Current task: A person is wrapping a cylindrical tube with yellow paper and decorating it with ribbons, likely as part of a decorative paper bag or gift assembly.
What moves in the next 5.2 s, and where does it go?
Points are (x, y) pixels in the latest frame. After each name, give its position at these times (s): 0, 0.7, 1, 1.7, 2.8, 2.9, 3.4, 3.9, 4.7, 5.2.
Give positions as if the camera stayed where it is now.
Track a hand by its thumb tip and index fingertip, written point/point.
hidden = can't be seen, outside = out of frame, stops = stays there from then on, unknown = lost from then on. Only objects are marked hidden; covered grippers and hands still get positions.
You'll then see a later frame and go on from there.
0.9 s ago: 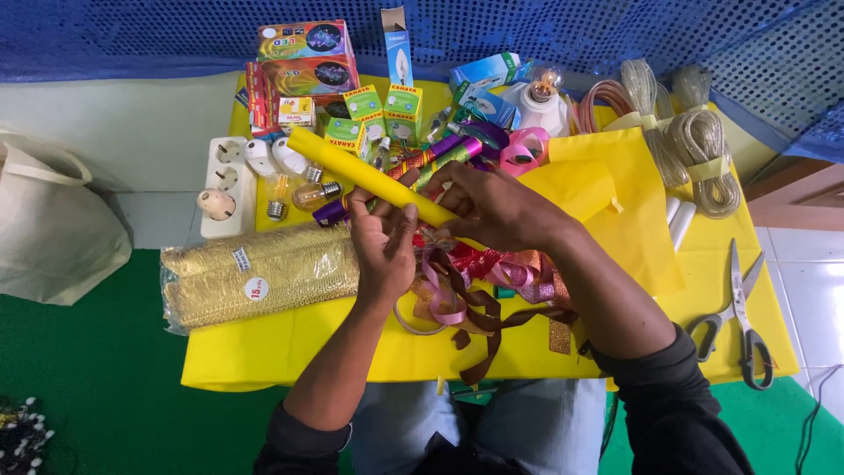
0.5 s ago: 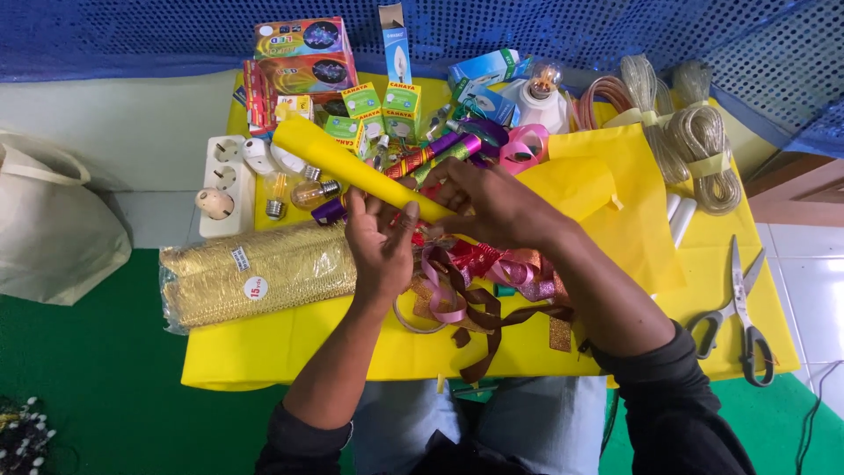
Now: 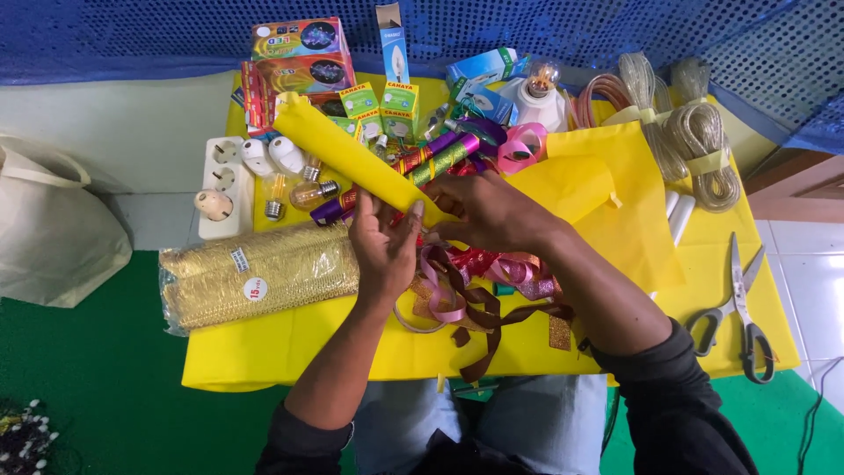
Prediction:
tube wrapped in yellow paper: (365, 170) (332, 186) (328, 192) (307, 193) (310, 208) (306, 207) (316, 185) (321, 182) (368, 159) (459, 138)
left hand: (425, 205)/(379, 163) (388, 201)/(334, 159) (382, 204)/(332, 163) (360, 204)/(317, 175) (366, 214)/(316, 173) (361, 215)/(312, 172) (374, 203)/(333, 166) (374, 200)/(343, 167) (393, 176)/(396, 145) (470, 139)/(480, 117)
right hand: (436, 235)/(422, 201) (456, 221)/(449, 213) (450, 219)/(445, 212) (441, 213)/(436, 208) (434, 234)/(419, 221) (433, 234)/(416, 227) (435, 228)/(422, 213) (437, 233)/(422, 219) (447, 236)/(436, 210) (495, 152)/(484, 114)

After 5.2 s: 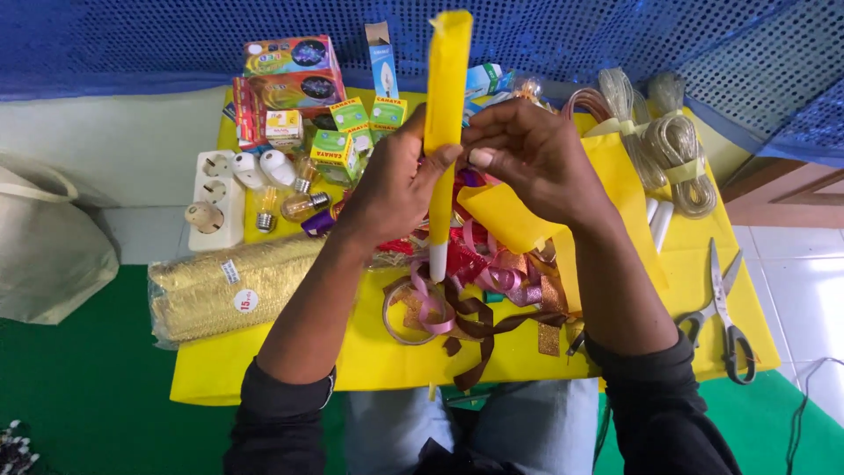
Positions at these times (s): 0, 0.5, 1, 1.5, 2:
tube wrapped in yellow paper: (443, 148) (433, 172) (455, 185) (418, 169) (381, 150)
left hand: (453, 148)/(463, 127) (449, 193)/(443, 145) (469, 219)/(444, 150) (439, 183)/(406, 129) (371, 154)/(379, 130)
right hand: (478, 160)/(467, 125) (461, 193)/(449, 153) (469, 183)/(458, 147) (460, 191)/(448, 161) (446, 208)/(427, 184)

